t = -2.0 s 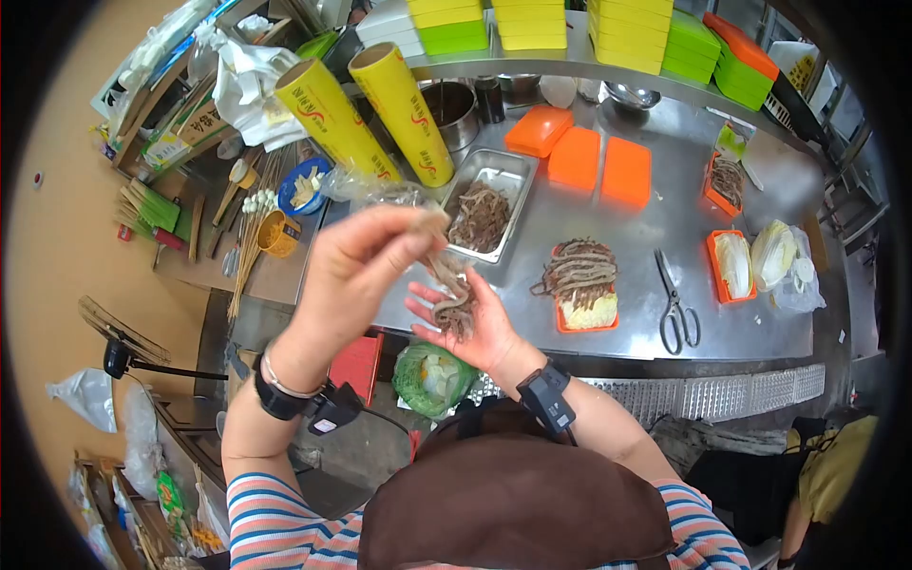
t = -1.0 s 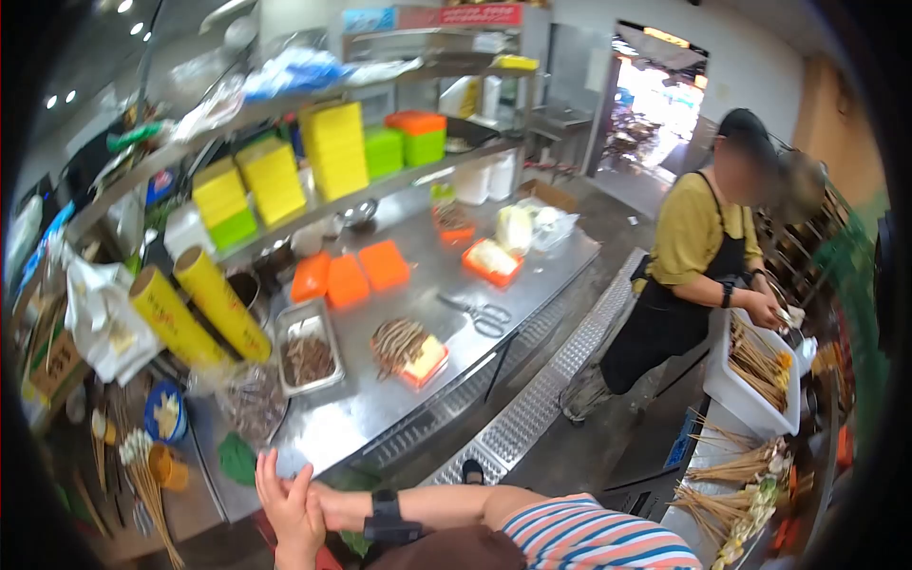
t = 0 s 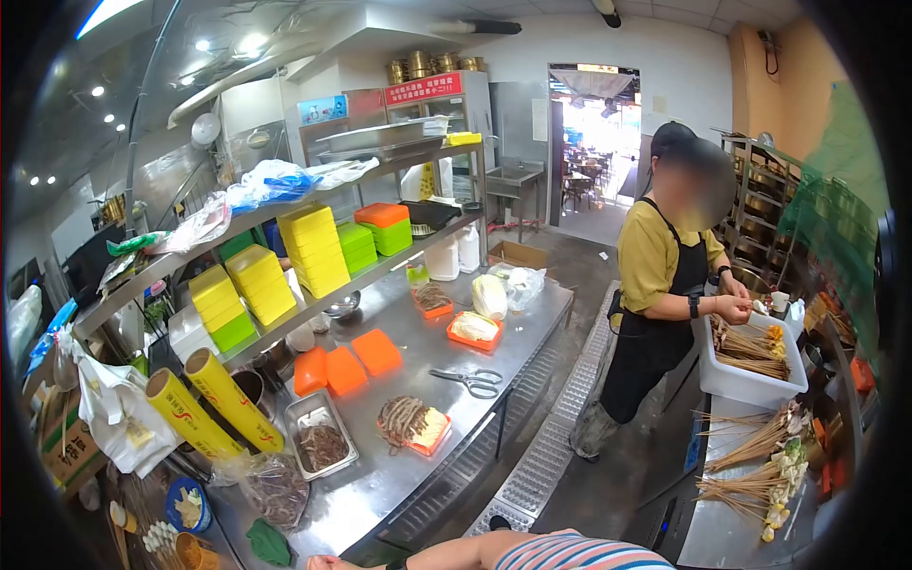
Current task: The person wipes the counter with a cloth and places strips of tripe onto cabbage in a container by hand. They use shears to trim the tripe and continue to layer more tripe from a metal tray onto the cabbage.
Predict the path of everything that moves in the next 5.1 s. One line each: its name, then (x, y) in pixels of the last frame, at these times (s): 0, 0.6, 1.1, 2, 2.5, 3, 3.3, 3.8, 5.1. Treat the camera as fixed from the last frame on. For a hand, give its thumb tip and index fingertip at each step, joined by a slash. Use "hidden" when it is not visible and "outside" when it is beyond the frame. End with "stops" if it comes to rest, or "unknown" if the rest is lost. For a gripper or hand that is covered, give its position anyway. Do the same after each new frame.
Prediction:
long tripe strip: hidden hidden (367, 480) (385, 425) (361, 427) (347, 448) (337, 430) (368, 429) (414, 424)
left hand: (333, 561)/(338, 563) (341, 532)/(350, 529) (363, 468)/(365, 461) (371, 419)/(365, 417) (351, 437)/(349, 431) (335, 451)/(335, 445) (332, 445)/(334, 441) (346, 448)/(348, 441) (402, 445)/(399, 446)
right hand: (313, 563)/outside (331, 551)/(314, 536) (375, 493)/(355, 464) (396, 416)/(390, 415) (357, 405)/(355, 403) (328, 431)/(327, 427) (360, 424)/(357, 418) (402, 406)/(397, 401) (427, 406)/(428, 406)

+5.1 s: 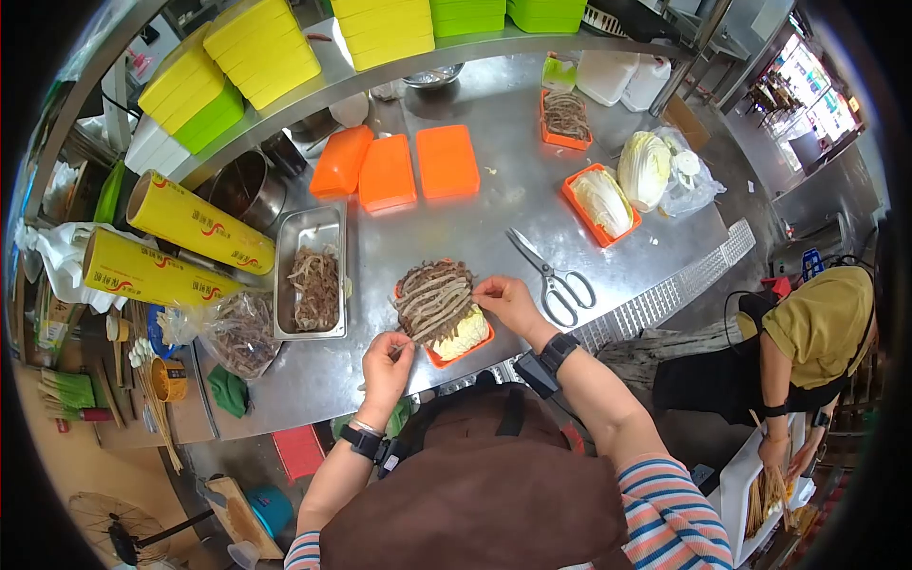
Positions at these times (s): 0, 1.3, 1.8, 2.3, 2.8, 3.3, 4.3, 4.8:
metal kitchen shears: (549, 275) (549, 274) (540, 351) (466, 388) (533, 342) (546, 282) stops
long tripe strip: (443, 319) (445, 322) (436, 330) (432, 332) (400, 358) (397, 354) (436, 365) (450, 330)
left hand: (410, 345)/(406, 344) (416, 346)/(415, 339) (414, 351)/(412, 342) (414, 351)/(410, 343) (406, 349)/(402, 345) (399, 355)/(393, 350) (407, 378)/(407, 368) (422, 356)/(420, 352)
right hand: (474, 299)/(476, 296) (563, 296)/(566, 275) (532, 366)/(531, 344) (460, 404)/(462, 393) (523, 356)/(531, 330) (420, 359)/(411, 337) (479, 348)/(480, 341) (487, 310)/(487, 305)

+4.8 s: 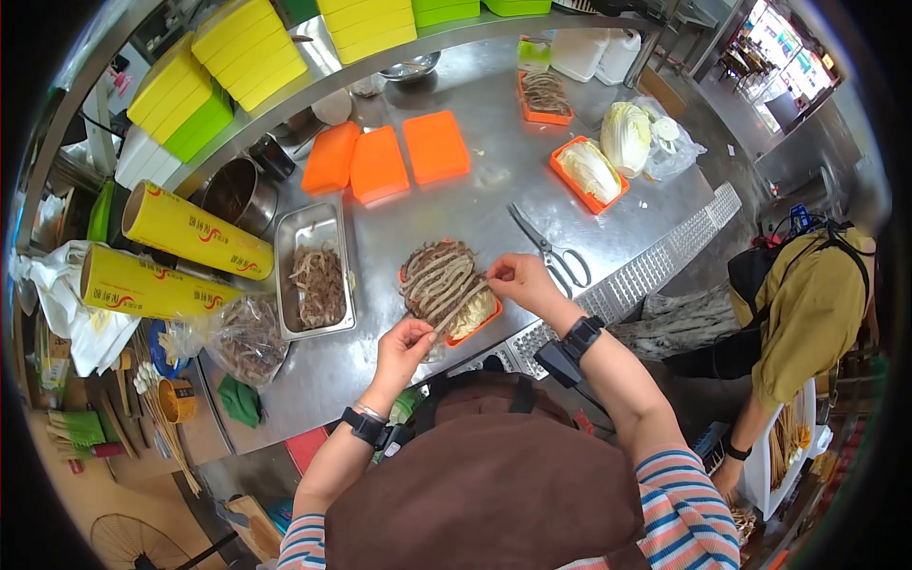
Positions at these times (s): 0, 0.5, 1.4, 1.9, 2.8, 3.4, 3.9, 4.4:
metal kitchen shears: (547, 251) (547, 251) (546, 252) (502, 373) (546, 287) (546, 248) stops
long tripe strip: (459, 306) (455, 308) (446, 316) (439, 322) (409, 343) (462, 351) (473, 299) (469, 299)
left hand: (434, 336)/(431, 333) (436, 328)/(431, 325) (419, 332)/(419, 322) (426, 339)/(422, 334) (406, 334)/(409, 332) (456, 347)/(461, 343) (462, 321)/(459, 315) (458, 321)/(458, 316)
right hand: (493, 283)/(493, 278) (483, 287)/(483, 281) (562, 273)/(563, 248) (496, 382)/(501, 390) (544, 310)/(550, 290) (472, 348)/(470, 339) (488, 295)/(489, 289) (486, 294)/(486, 290)

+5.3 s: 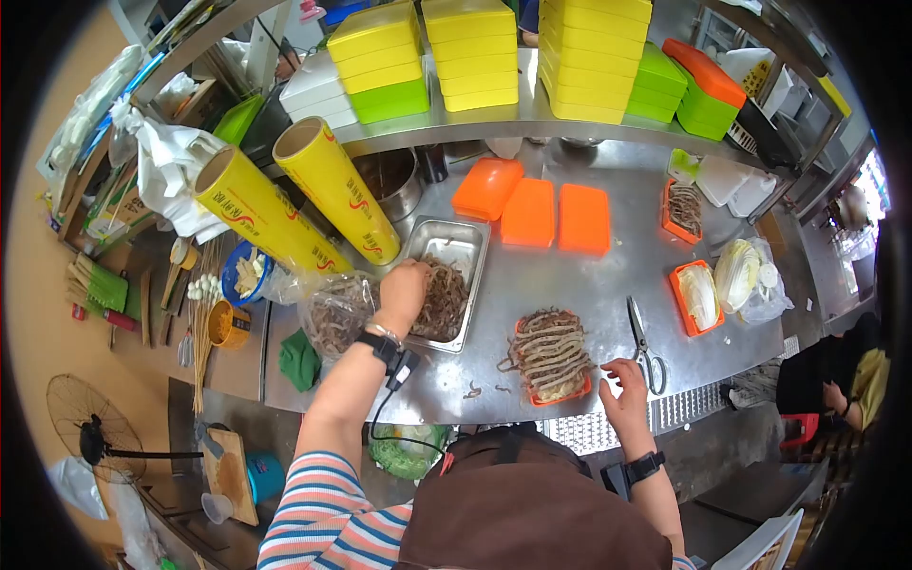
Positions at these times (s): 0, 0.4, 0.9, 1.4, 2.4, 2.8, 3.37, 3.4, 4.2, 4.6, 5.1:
tripe strip: (432, 271) (429, 272) (395, 231) (495, 330) (500, 435) hidden hidden hidden hidden (350, 481) (357, 492)
left hand: (427, 277)/(428, 275) (409, 261)/(409, 263) (381, 212)/(383, 202) (500, 320)/(504, 308) (501, 451)/(508, 444) (393, 500)/(377, 475) (336, 521)/(317, 487) (332, 520)/(316, 489) (319, 487)/(327, 475) (335, 488)/(328, 476) (344, 495)/(339, 487)
right hand: (604, 384)/(606, 369) (613, 395)/(611, 388) (505, 266)/(488, 253) (497, 314)/(471, 317) (484, 388)/(471, 395) (375, 442)/(363, 444) (311, 450)/(303, 450) (308, 449)/(300, 449) (319, 443)/(313, 445) (343, 433)/(331, 455) (357, 479)/(354, 469)

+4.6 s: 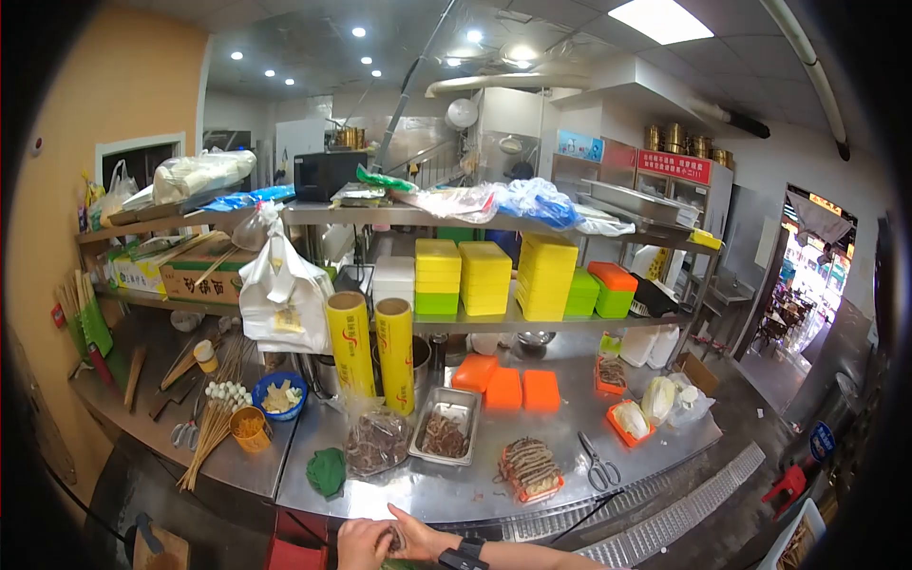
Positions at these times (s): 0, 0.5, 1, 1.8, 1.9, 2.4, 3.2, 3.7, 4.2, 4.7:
tripe strip: (395, 539) (406, 542) (406, 536) (425, 526) (424, 523) (407, 530) (489, 549) (554, 484) (542, 480) (540, 482)
left hand: (389, 535)/(385, 524) (396, 543)/(391, 536) (394, 534)/(389, 529) (404, 522)/(400, 519) (412, 520)/(409, 516) (389, 535)/(386, 532) (467, 559)/(469, 550) (534, 496)/(532, 492) (527, 488)/(526, 484) (526, 486)/(528, 483)
right hand: (387, 506)/(371, 526) (407, 529)/(397, 531) (423, 528)/(422, 522) (435, 530)/(435, 515) (434, 531)/(435, 517) (421, 530)/(420, 524) (521, 544)/(522, 539) (580, 473)/(580, 469) (560, 472)/(560, 470) (557, 476)/(555, 474)

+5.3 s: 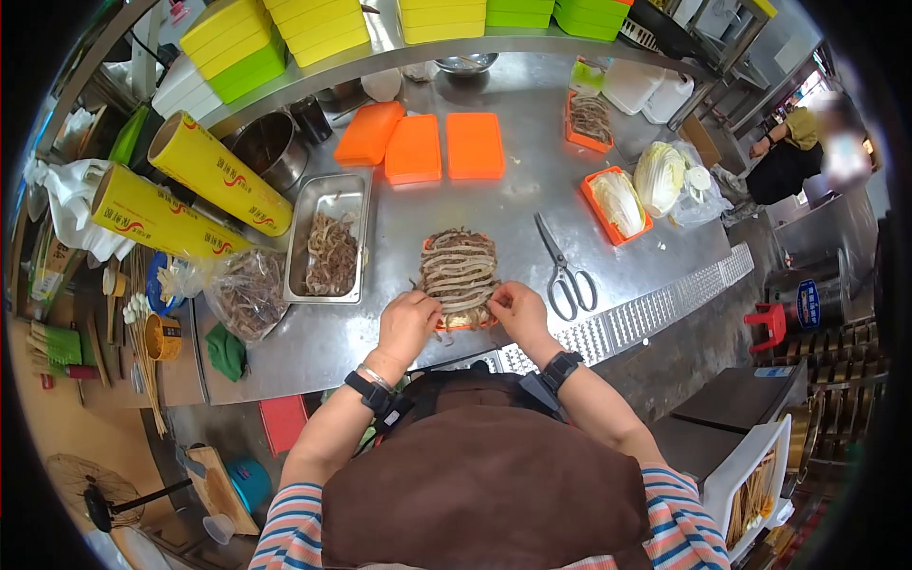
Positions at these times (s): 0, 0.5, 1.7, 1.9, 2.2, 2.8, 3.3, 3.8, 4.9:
tripe strip: hidden hidden (333, 232) (333, 231) (329, 232) (258, 213) (376, 298) (418, 320) hidden
left hand: (436, 315)/(436, 312) (432, 311)/(433, 308) (324, 256)/(321, 255) (322, 230)/(318, 228) (319, 224)/(316, 222) (244, 193)/(248, 186) (354, 291)/(360, 275) (437, 333)/(439, 307) (240, 479)/(250, 463)
right hand: (492, 303)/(498, 301) (494, 305)/(495, 300) (522, 353)/(523, 351) (516, 356)/(517, 354) (518, 358)/(520, 357) (353, 218)/(349, 203) (381, 261)/(354, 270) (400, 288)/(383, 295) (231, 460)/(247, 472)

